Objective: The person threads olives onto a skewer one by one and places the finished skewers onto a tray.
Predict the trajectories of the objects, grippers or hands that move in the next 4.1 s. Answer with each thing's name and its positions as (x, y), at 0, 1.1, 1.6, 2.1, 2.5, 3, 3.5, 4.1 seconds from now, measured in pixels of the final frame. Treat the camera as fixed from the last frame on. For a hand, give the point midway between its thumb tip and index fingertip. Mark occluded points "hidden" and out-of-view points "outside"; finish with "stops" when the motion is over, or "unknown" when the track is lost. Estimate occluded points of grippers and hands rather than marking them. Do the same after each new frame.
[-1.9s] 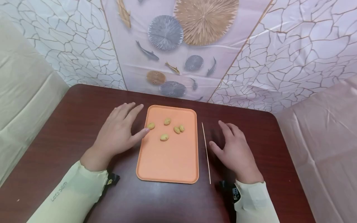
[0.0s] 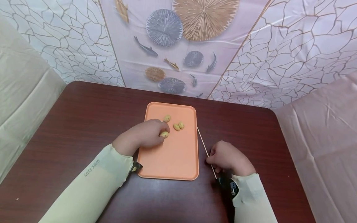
wooden skewer: (206, 152) (185, 126) (176, 133) stops
green olive: (164, 134) (156, 114) (153, 109) (155, 110) (155, 110) (156, 112) (157, 114) (163, 119)
left hand: (169, 135) (162, 114) (159, 109) (159, 110) (159, 110) (160, 111) (162, 114) (167, 120)
right hand: (215, 162) (199, 147) (193, 151) stops

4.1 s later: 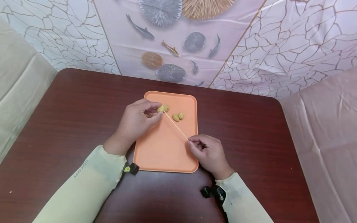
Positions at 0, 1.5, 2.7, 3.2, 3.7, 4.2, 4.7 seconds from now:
wooden skewer: (174, 123) (177, 120) (177, 120) (176, 118) (184, 114) stops
green olive: (161, 109) (185, 132) (188, 136) (188, 134) (191, 130) stops
left hand: (166, 110) (190, 134) (193, 138) (191, 135) (170, 104) (171, 108) (168, 110)
right hand: (191, 142) (194, 140) (195, 141) (194, 140) (197, 136) stops

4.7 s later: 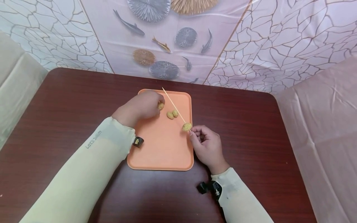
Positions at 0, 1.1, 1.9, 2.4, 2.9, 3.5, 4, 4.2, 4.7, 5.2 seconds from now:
wooden skewer: (178, 111) (172, 117) stops
green olive: (187, 127) (186, 132) (184, 134) stops
green olive: (161, 107) (153, 96) (149, 97) (150, 98) (151, 99) (154, 103) (157, 107) (159, 108) (164, 113) (169, 116)
left hand: (162, 108) (158, 97) (154, 97) (155, 99) (155, 100) (159, 105) (163, 108) (164, 110) (169, 114) (175, 117)
right hand: (193, 132) (193, 137) stops

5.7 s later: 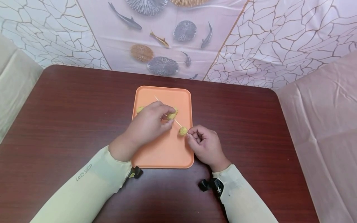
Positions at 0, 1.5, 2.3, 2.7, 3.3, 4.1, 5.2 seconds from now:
wooden skewer: (171, 115) (171, 116) (174, 112) (180, 110) (180, 109) (180, 109) (170, 113)
green olive: (183, 131) (184, 131) (185, 128) (189, 124) (189, 124) (189, 124) (185, 130)
green olive: (172, 116) (178, 123) (180, 120) (184, 116) (185, 116) (185, 116) (179, 122)
green olive: (169, 112) (169, 112) (169, 112) (169, 112) (170, 112) (168, 109) (147, 94)
left hand: (177, 116) (182, 126) (182, 122) (174, 111) (170, 116) (173, 110) (152, 95)
right hand: (191, 135) (191, 135) (193, 132) (196, 129) (196, 129) (196, 129) (192, 134)

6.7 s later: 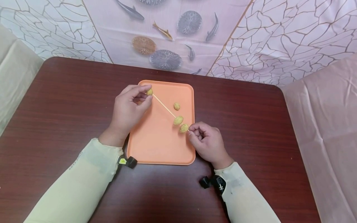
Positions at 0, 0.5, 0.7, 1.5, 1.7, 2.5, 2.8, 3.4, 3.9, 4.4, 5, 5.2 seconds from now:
wooden skewer: (170, 111) (170, 112) (170, 112) (172, 112) (172, 112) (173, 112) (173, 112) (173, 112) (180, 105) (188, 100) stops
green olive: (184, 128) (184, 129) (184, 129) (185, 128) (185, 128) (185, 127) (185, 127) (185, 127) (191, 121) (196, 117) stops
green olive: (178, 120) (178, 121) (178, 121) (180, 120) (179, 119) (180, 119) (179, 119) (179, 119) (186, 113) (193, 108) stops
green olive: (150, 92) (152, 94) (153, 96) (162, 102) (165, 105) (172, 111) (173, 112) (173, 112) (180, 106) (188, 101) stops
left hand: (155, 92) (157, 95) (158, 96) (167, 104) (170, 106) (178, 112) (180, 113) (180, 113) (180, 107) (179, 104) stops
right hand: (192, 132) (192, 132) (192, 132) (193, 132) (193, 132) (193, 131) (193, 131) (193, 131) (198, 126) (203, 123) stops

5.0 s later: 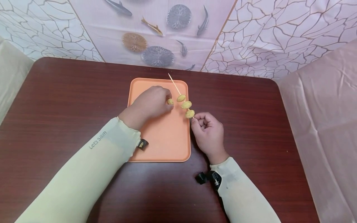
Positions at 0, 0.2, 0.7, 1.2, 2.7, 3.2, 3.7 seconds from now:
wooden skewer: (181, 97) (181, 97) (180, 98) (175, 102) (164, 109) stops
green olive: (190, 114) (189, 114) (189, 114) (186, 117) (179, 125) stops
green olive: (186, 105) (186, 105) (185, 106) (180, 109) (173, 117) stops
green olive: (181, 98) (180, 98) (179, 99) (175, 103) (166, 112) stops
green olive: (170, 102) (169, 100) (165, 99) (157, 98) (140, 88) (141, 89) (143, 90)
left hand: (172, 104) (172, 101) (171, 101) (164, 100) (147, 88) stops
right hand: (196, 119) (196, 120) (195, 120) (193, 122) (187, 128) stops

